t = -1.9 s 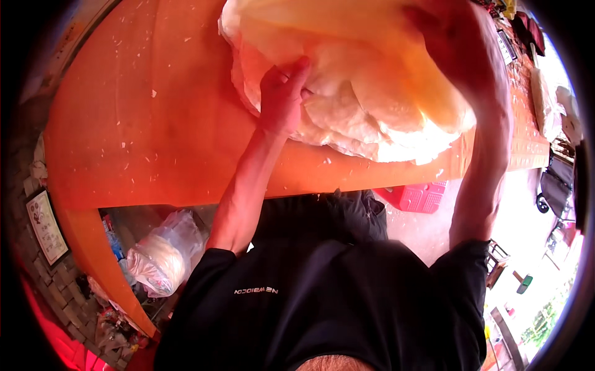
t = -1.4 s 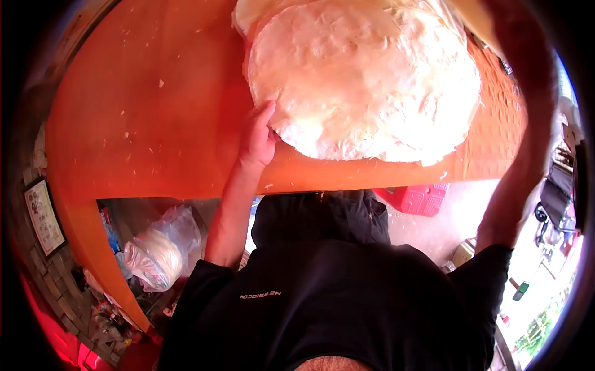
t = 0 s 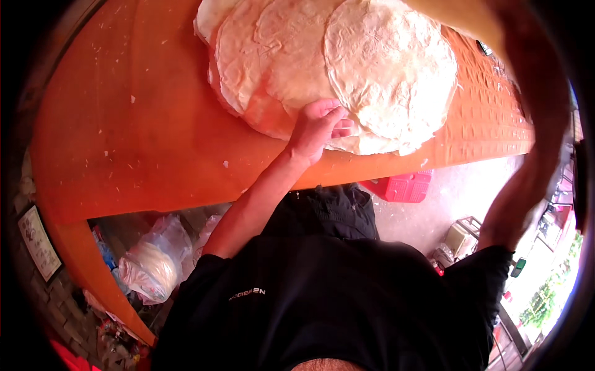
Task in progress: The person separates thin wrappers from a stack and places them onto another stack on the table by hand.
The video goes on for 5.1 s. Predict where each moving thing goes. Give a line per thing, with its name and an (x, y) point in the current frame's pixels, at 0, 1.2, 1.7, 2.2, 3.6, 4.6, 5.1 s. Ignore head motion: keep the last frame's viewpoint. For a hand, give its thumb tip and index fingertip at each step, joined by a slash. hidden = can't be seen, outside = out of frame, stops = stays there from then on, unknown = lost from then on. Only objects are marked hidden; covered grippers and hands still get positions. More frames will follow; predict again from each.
thin round pale wrapper: hidden (395, 57) (405, 67) hidden (483, 62) (337, 58) (340, 58)
left hand: (341, 107)/(343, 105) (366, 89)/(374, 89) (354, 89)/(362, 91) (322, 97)/(331, 95) (283, 113)/(283, 116) (304, 112)/(317, 107) (305, 125)/(314, 108)

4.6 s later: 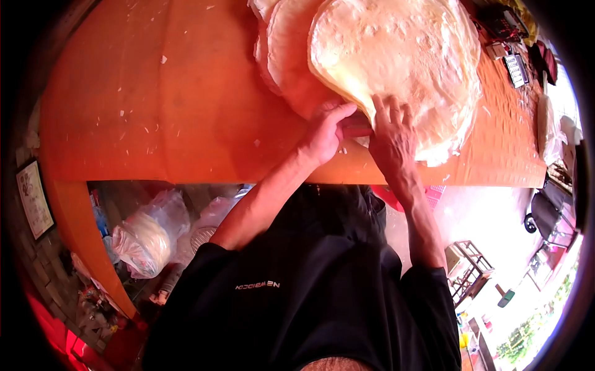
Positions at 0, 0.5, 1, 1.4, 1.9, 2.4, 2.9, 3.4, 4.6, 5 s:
thin round pale wrapper: (390, 60) (401, 60) (378, 64) (387, 71) (358, 68) (369, 75) (305, 78) (188, 103) (184, 94) (184, 94)
thin round pale wrapper: hidden hidden hidden hidden hidden hidden hidden (354, 54) (354, 54) (366, 58)
left hand: (352, 105)/(364, 103) (359, 117)/(365, 103) (299, 77)/(312, 73) (222, 57)/(258, 39) (276, 70)/(271, 64) (287, 69)/(282, 68) (202, 80)/(199, 71) (146, 138)/(149, 131) (135, 162)/(126, 163) (262, 133)/(262, 123)
right hand: (377, 122)/(379, 100) (385, 122)/(387, 119) (413, 142)/(406, 118) (517, 52)/(498, 27) (426, 69)/(431, 68) (437, 73)/(426, 71) (396, 22)/(389, 16) (236, 65)/(247, 63) (408, 59)/(421, 56) (428, 75)/(429, 83)

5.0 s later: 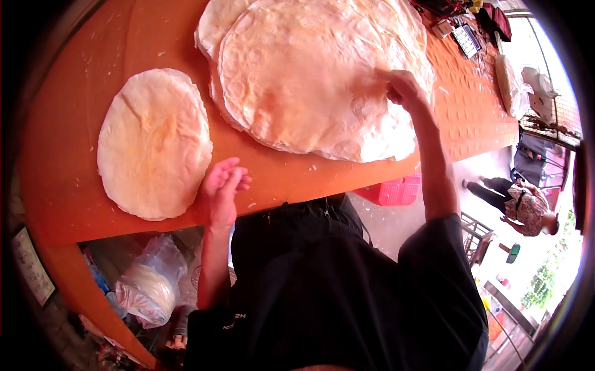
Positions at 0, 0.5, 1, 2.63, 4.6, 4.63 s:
thin round pale wrapper: (316, 74) (326, 81) (330, 81) hidden (326, 85) (326, 84)
left hand: (234, 168)/(232, 159) (264, 132)/(279, 119) (290, 116)/(298, 114) (281, 124)/(286, 117) (270, 114)/(286, 104) (270, 114)/(285, 104)
right hand: (379, 74)/(382, 82) (418, 57)/(410, 52) (347, 121)/(355, 89) unknown

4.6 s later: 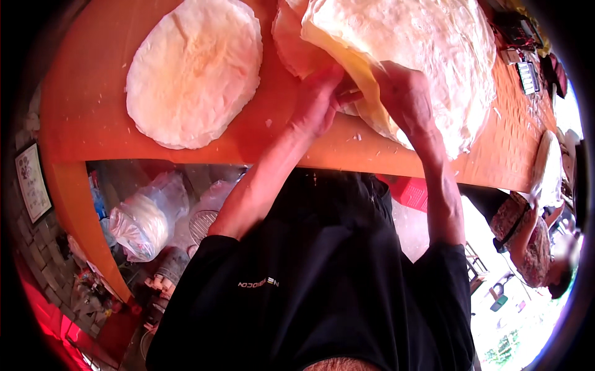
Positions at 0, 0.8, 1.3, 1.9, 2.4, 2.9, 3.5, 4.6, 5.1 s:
thin round pale wrapper: (400, 56) (393, 49) (393, 51) (385, 35) (480, 38) (434, 44) (357, 66) (335, 79) (348, 65)
left hand: (334, 65)/(351, 61) (305, 51)/(322, 49) (315, 48)/(328, 44) (372, 76)/(376, 82) (332, 103)/(334, 96) (316, 104)/(316, 97) (313, 118)/(321, 113) (263, 87)/(272, 77) (256, 79)/(255, 64)
right hand: (382, 73)/(387, 81) (370, 73)/(377, 81) (366, 60)/(373, 69) (367, 77)/(374, 63) (532, 40)/(533, 50) unknown

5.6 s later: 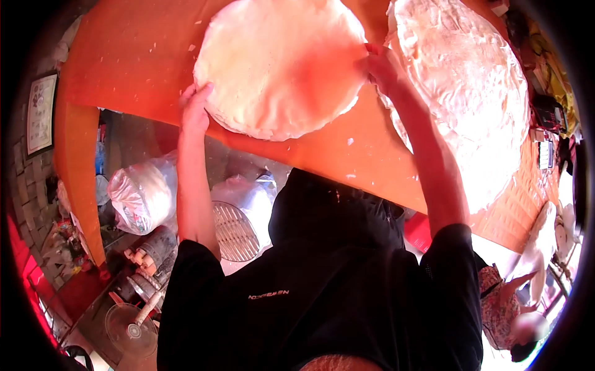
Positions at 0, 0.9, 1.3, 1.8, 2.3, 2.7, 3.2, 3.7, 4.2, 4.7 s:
thin round pale wrapper: (281, 67) (291, 59) stops
thin round pale wrapper: (456, 74) (456, 74) (457, 67) (454, 77) (493, 127) (478, 130) (479, 135) (479, 137) (478, 133) (508, 150)
left hand: (209, 83)/(207, 77) (215, 84)/(202, 75) (362, 136)/(359, 121) (381, 150)/(379, 140) (432, 129)/(448, 141) (452, 127)/(459, 127) (458, 145)/(459, 138) (465, 150)/(462, 137) (462, 153)/(457, 133) (438, 148)/(436, 129)
right hand: (359, 57)/(354, 50) (502, 125)/(497, 123) (494, 84)/(491, 85) (499, 112)/(499, 117) (548, 152)/(543, 142) (471, 170)/(485, 151) (461, 163)/(464, 152) (463, 159)/(466, 151) (468, 158)/(470, 159) (532, 157)/(530, 150)

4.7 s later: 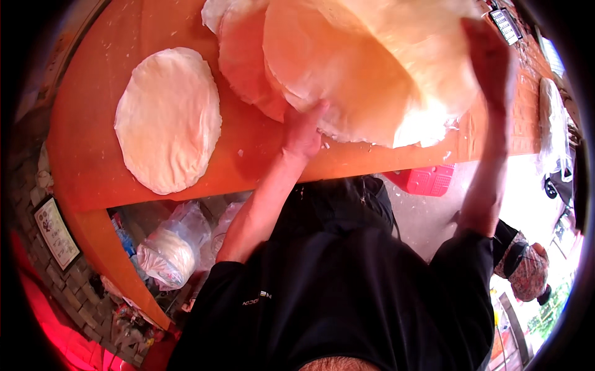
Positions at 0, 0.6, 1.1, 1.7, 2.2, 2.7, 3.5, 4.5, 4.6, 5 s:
thin round pale wrapper: (418, 42) (372, 55) (369, 55) (361, 57) (365, 52) (358, 62) (347, 77) (345, 79) (339, 78) (344, 67)
left hand: (325, 103)/(316, 84) (317, 106)/(316, 91) (309, 106)/(320, 92) (318, 101)/(321, 89) (325, 107)/(335, 95) (298, 119)/(310, 112) (282, 128)/(303, 126) (291, 129)/(294, 120) (291, 132)/(293, 119) (318, 136)/(317, 116)
right hand: (461, 28)/(455, 21) (452, 43)/(445, 34) (332, 120)/(340, 90) (330, 113)/(339, 96) (377, 85)/(385, 81) unknown

